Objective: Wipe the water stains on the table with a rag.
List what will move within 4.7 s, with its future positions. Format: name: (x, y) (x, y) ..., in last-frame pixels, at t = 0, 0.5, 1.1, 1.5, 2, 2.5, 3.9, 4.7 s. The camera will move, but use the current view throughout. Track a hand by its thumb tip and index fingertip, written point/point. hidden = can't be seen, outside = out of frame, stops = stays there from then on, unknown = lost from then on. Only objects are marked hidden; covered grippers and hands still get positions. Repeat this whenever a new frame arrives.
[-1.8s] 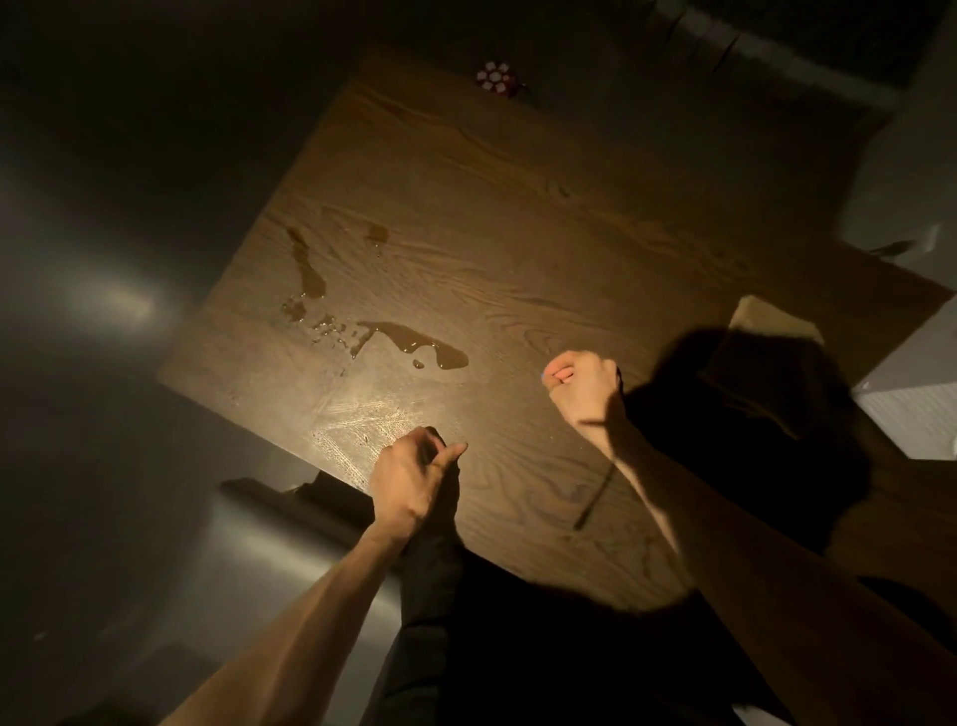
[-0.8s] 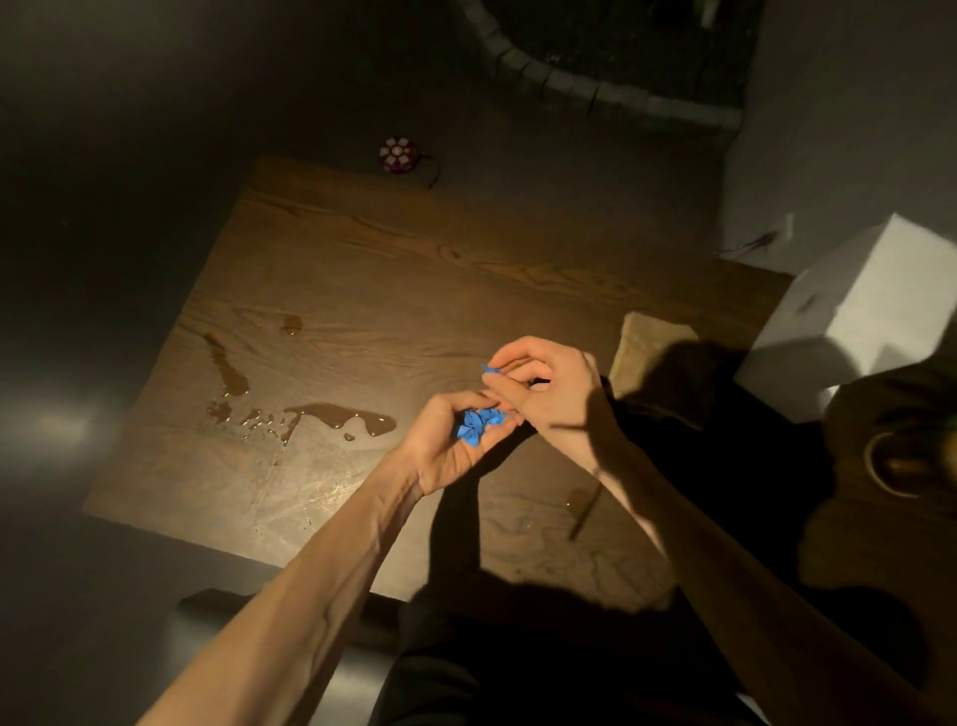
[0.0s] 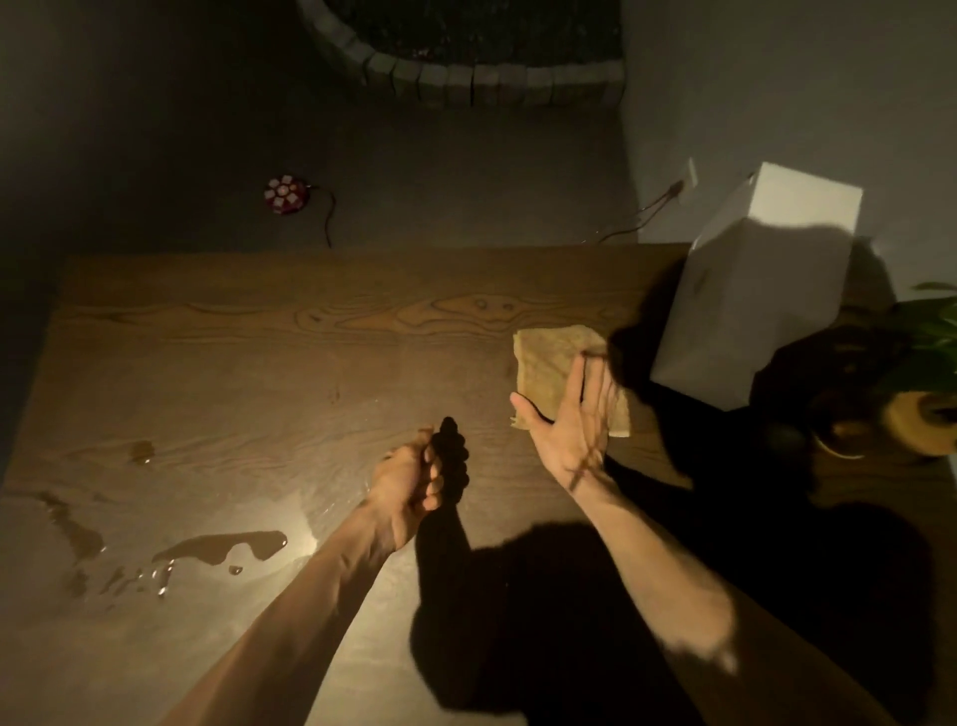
tan rag: (568, 379) (511, 372) (583, 294) (507, 470) (518, 587) (656, 538) (584, 505) (539, 436)
left hand: (428, 431)/(427, 456) (439, 399)/(433, 421) (449, 422)/(443, 448) (443, 534)/(436, 566) (501, 589)/(496, 641) (597, 593)/(588, 641) (577, 606)/(578, 636) (429, 485)/(432, 528)
right hand: (515, 395)/(582, 357) (500, 386)/(492, 364) (586, 310)/(581, 280) (504, 511)/(505, 477) (523, 597)/(517, 568) (654, 539)/(688, 502) (577, 534)/(590, 487) (540, 428)/(543, 388)

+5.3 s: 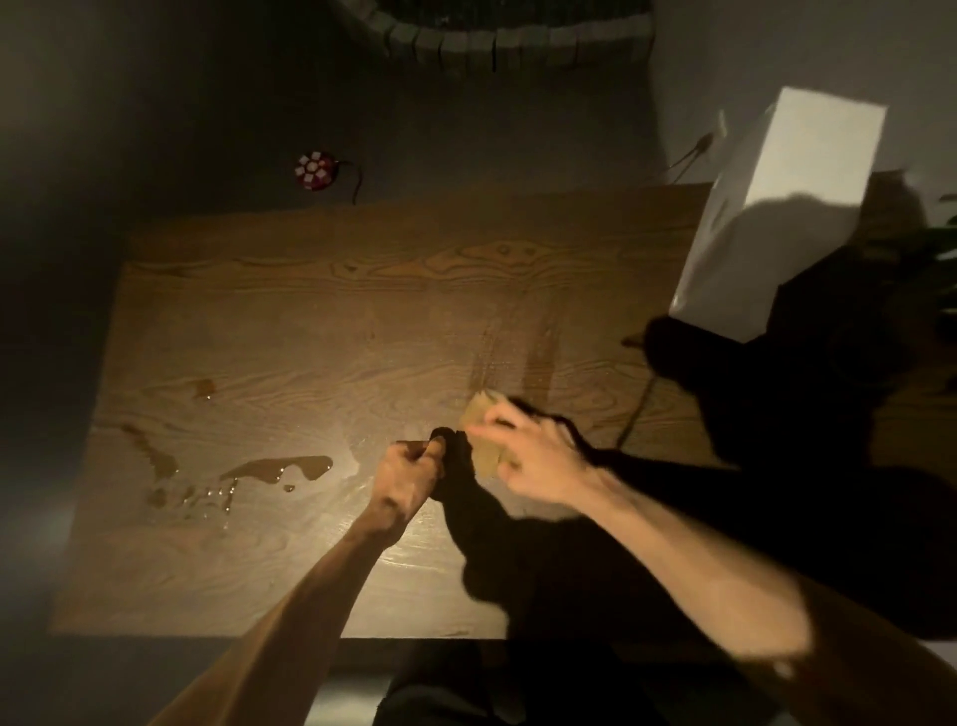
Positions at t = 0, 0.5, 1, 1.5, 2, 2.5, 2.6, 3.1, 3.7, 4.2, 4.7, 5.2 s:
tan rag: (487, 430) (635, 355) (500, 387) (551, 265) (484, 427) (566, 455) (563, 497) (355, 567) (510, 488) (539, 318) (433, 427) (377, 446)
left hand: (440, 436)/(446, 468) (478, 434)/(480, 467) (444, 452)/(446, 484) (436, 401)/(439, 432) (426, 435)/(427, 467) (454, 521)/(439, 556) (442, 543)/(421, 578) (313, 562)/(298, 595) (339, 492)/(323, 530) (415, 401)/(411, 431) (376, 427)/(384, 458) (286, 524)/(292, 557)
right hand: (500, 466)/(467, 425) (621, 366)/(647, 330) (481, 409)/(491, 355) (551, 289)/(565, 243) (523, 435)/(465, 414) (552, 485)/(571, 433) (550, 520)/(574, 470) (347, 587)/(357, 535) (477, 480)/(532, 461) (519, 345)/(542, 305) (431, 466)/(402, 430) (367, 450)/(385, 406)

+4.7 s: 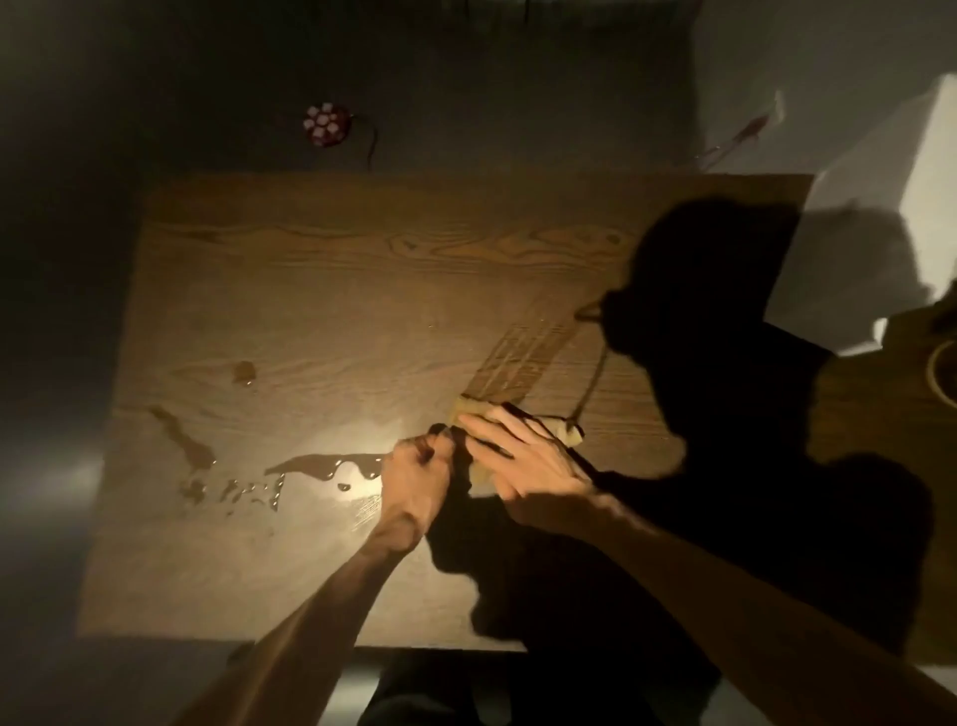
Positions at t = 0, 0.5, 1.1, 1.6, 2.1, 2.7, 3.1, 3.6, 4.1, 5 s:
tan rag: (501, 431) (443, 451) (279, 469) (214, 462) (213, 361) (168, 521) (167, 512) (200, 565) (238, 517) (157, 412)
left hand: (447, 432)/(460, 468) (344, 534)/(355, 571) (188, 547)/(202, 585) (126, 524)/(141, 559) (135, 510)/(149, 547) (128, 573)/(139, 606) (172, 571)/(196, 578) (184, 611)/(200, 603) (169, 599)/(196, 595) (115, 484)/(141, 475)
right hand: (500, 474)/(467, 433) (434, 456)/(451, 407) (263, 481)/(287, 436) (221, 476)/(210, 436) (209, 367)/(197, 349) (169, 547)/(150, 533) (115, 461)/(169, 432) (117, 551)/(189, 461) (205, 585)/(206, 507) (176, 454)/(124, 445)

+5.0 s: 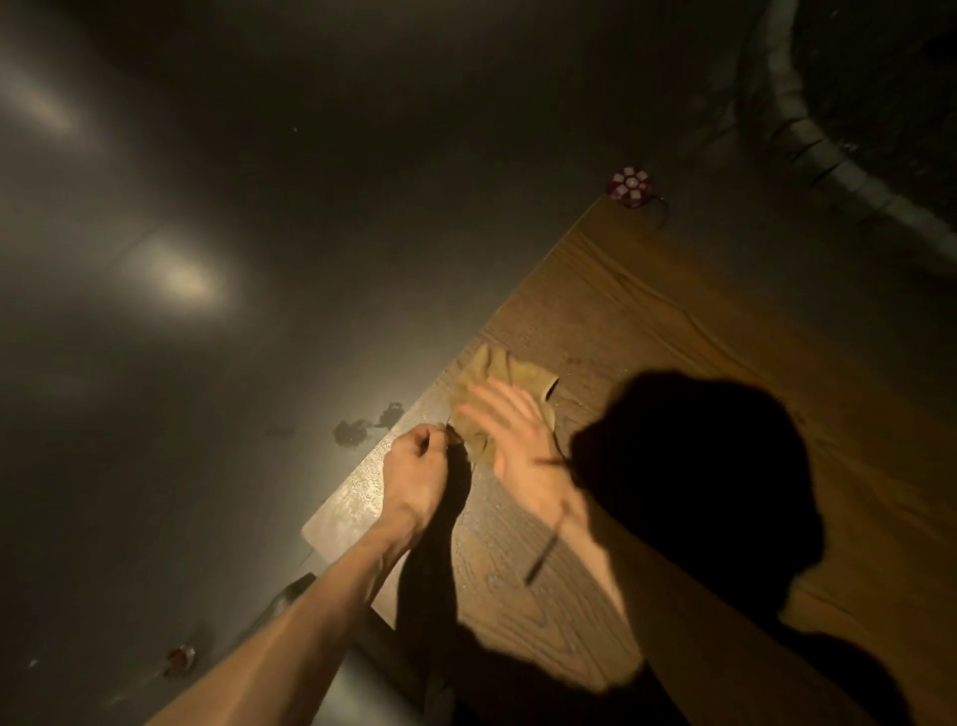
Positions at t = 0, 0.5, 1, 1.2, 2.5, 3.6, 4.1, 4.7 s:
tan rag: (501, 397) (628, 338) (534, 425) (624, 379) (451, 644) (593, 539) (586, 382) (499, 384)
left hand: (437, 434)/(461, 443) (453, 449)/(474, 466) (430, 493)/(457, 509) (425, 519)/(452, 535) (434, 713)/outside (515, 598)/(533, 619) (451, 554)/(475, 573) (377, 601)/(399, 616)
right hand: (487, 441)/(459, 403) (618, 361)/(633, 313) (547, 460)/(531, 397) (621, 400)/(652, 347) (465, 668)/(428, 623) (552, 574)/(542, 506) (555, 394)/(569, 342) (483, 398)/(484, 345)

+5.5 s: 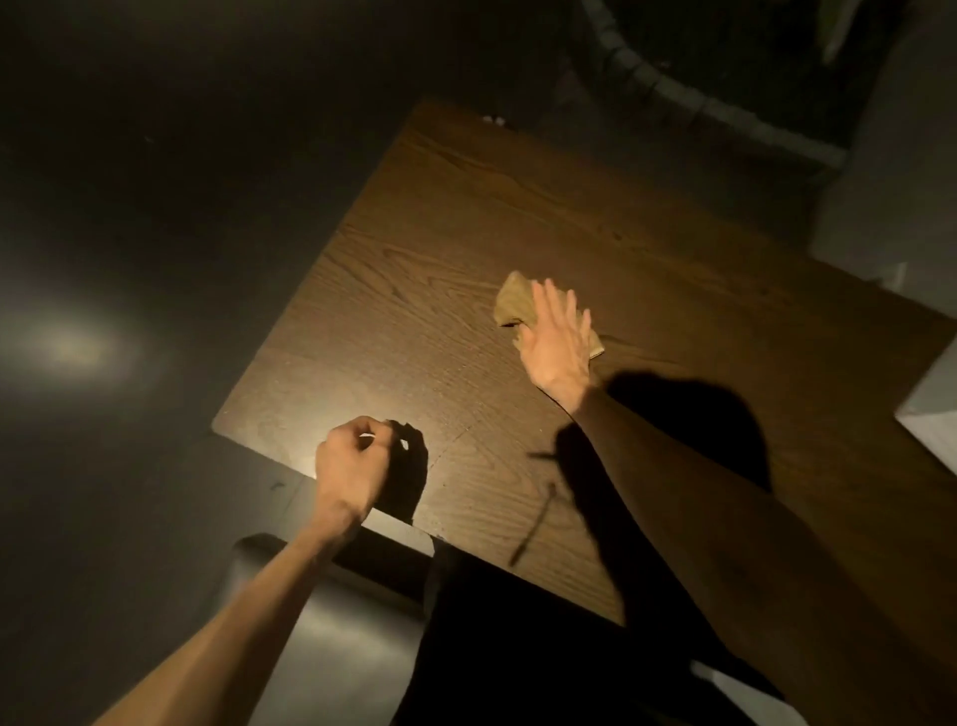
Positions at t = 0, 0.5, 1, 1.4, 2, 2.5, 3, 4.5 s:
tan rag: (538, 314) (451, 459) (634, 353) (592, 474) (695, 583) (908, 609) (878, 619) (278, 374)
left hand: (384, 428)/(400, 440) (405, 393)/(410, 415) (472, 407)/(479, 424) (517, 467)/(525, 484) (619, 544)/(616, 580) (710, 591)/(694, 611) (670, 557)/(651, 579) (276, 383)/(283, 413)
right hand: (521, 329)/(537, 280) (450, 486)/(424, 437) (595, 355)/(621, 318) (567, 492)/(523, 446) (622, 586)/(611, 533) (801, 589)/(844, 565) (775, 596)/(799, 560) (312, 421)/(322, 370)

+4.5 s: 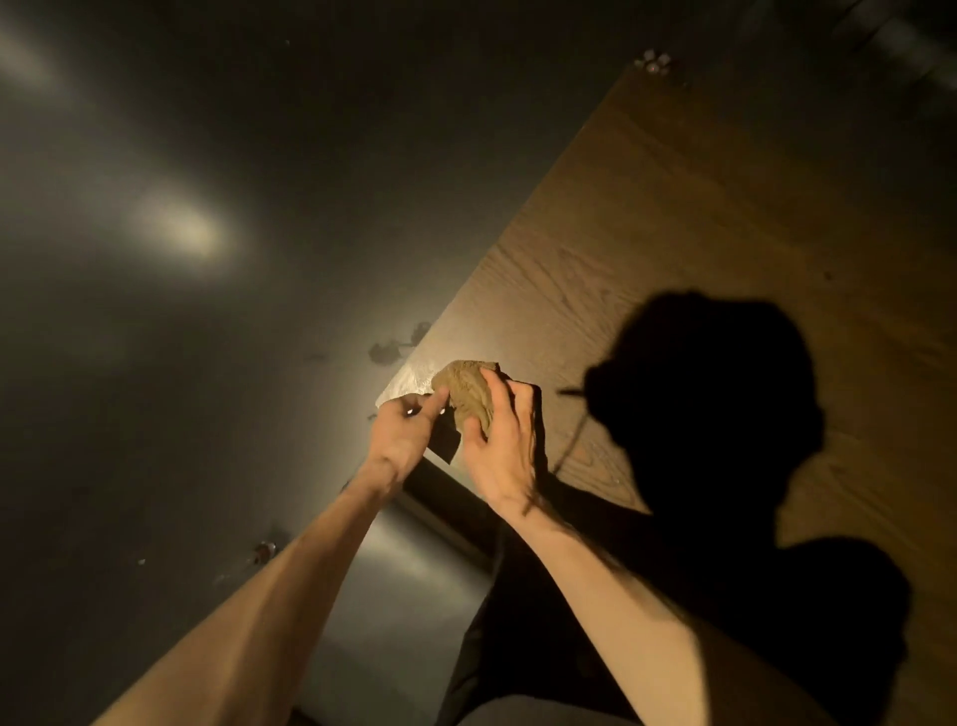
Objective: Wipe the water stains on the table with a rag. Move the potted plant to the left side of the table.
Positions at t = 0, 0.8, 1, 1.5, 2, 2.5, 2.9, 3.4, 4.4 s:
tan rag: (468, 395) (474, 418) stops
potted green plant: outside outside outside outside outside outside outside hidden (736, 74)
left hand: (447, 386)/(446, 411) outside/(933, 346) outside outside outside outside outside outside (713, 197)/(657, 174)
right hand: (471, 424)/(486, 375) outside outside outside outside outside outside unknown

